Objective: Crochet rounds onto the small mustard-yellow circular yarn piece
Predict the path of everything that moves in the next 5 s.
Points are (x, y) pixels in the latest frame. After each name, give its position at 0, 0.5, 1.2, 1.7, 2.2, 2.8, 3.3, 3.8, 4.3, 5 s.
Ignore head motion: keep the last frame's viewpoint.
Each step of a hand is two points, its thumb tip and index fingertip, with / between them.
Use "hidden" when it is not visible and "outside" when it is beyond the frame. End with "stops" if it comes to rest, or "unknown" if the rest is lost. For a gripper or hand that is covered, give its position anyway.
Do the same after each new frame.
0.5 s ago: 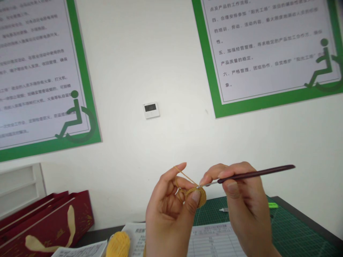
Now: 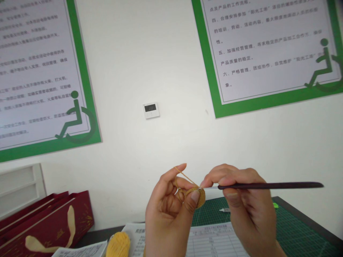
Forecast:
crochet hook with dark red handle: (260, 186) (264, 221) (251, 222) (211, 175) (236, 226) (219, 178) (227, 175) (246, 176) (249, 229) (257, 223)
left hand: (200, 188)/(185, 167) (205, 195)/(186, 165) (198, 186)/(177, 160) (198, 189)/(181, 162) (198, 190)/(179, 162) (198, 193)/(186, 165) (200, 189)/(184, 164) (201, 190)/(183, 166) (203, 192)/(184, 166) (197, 186)/(176, 160)
right hand: (226, 187)/(222, 186) (218, 204)/(213, 201) (210, 199)/(208, 199) (209, 167)/(210, 188) (203, 196)/(204, 205) (220, 167)/(218, 187) (219, 176)/(213, 179) (228, 177)/(223, 180) (210, 210)/(209, 211) (211, 200)/(207, 197)

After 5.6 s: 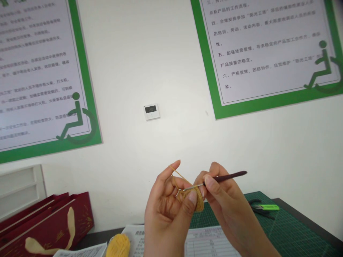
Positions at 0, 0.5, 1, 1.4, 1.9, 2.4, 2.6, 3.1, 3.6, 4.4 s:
crochet hook with dark red handle: (215, 180) (243, 187) (220, 177) (233, 171) (249, 205) (257, 221) (231, 171) (209, 176) (240, 220) (221, 180)
small mustard-yellow crocheted circle: (194, 199) (196, 209) (195, 201) (195, 200) (195, 199) (194, 196) (196, 198) (194, 199) (199, 206) (195, 199)
left hand: (198, 189)/(180, 163) (197, 197)/(190, 166) (199, 189)/(185, 168) (196, 189)/(185, 169) (199, 190)/(180, 164) (199, 186)/(174, 160) (198, 186)/(178, 161) (197, 187)/(181, 163) (206, 196)/(191, 164) (199, 189)/(183, 163)
right hand: (207, 175)/(211, 187) (233, 186)/(227, 188) (213, 175)/(208, 179) (223, 173)/(219, 177) (208, 192)/(211, 192) (212, 197)/(211, 196) (221, 168)/(217, 181) (208, 167)/(209, 186) (210, 206)/(210, 207) (206, 179)/(208, 182)

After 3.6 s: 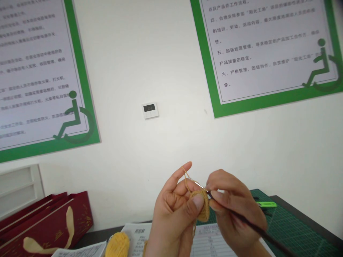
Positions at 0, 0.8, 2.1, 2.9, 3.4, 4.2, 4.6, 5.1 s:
crochet hook with dark red handle: (241, 218) (222, 178) (265, 217) (227, 172) (207, 179) (237, 176) (248, 183) (248, 184)
small mustard-yellow crocheted circle: (200, 205) (195, 198) (198, 202) (194, 199) (194, 198) (196, 209) (195, 204) (196, 205)
left hand: (207, 195)/(191, 163) (199, 188)/(183, 162) (202, 192)/(185, 164) (197, 187)/(178, 161) (197, 187)/(181, 163) (202, 197)/(182, 160) (200, 191)/(179, 160) (201, 193)/(183, 162)
right hand: (210, 205)/(211, 205) (207, 178)/(208, 180) (215, 201)/(214, 199) (219, 168)/(218, 183) (206, 170)/(210, 189) (230, 176)/(227, 181) (235, 181)/(232, 185) (233, 182)/(231, 185)

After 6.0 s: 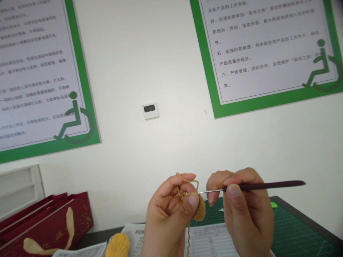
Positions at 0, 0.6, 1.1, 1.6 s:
crochet hook with dark red handle: (251, 187) (237, 179) (223, 181) (219, 175)
small mustard-yellow crocheted circle: (195, 206) (196, 207) (195, 203) (195, 197)
left hand: (201, 192)/(192, 177) (204, 195)/(194, 177) (201, 192)/(171, 159) (197, 187)/(171, 160)
right hand: (234, 187)/(232, 191) (222, 178)/(221, 185) (209, 182)/(210, 184) (211, 174)/(209, 179)

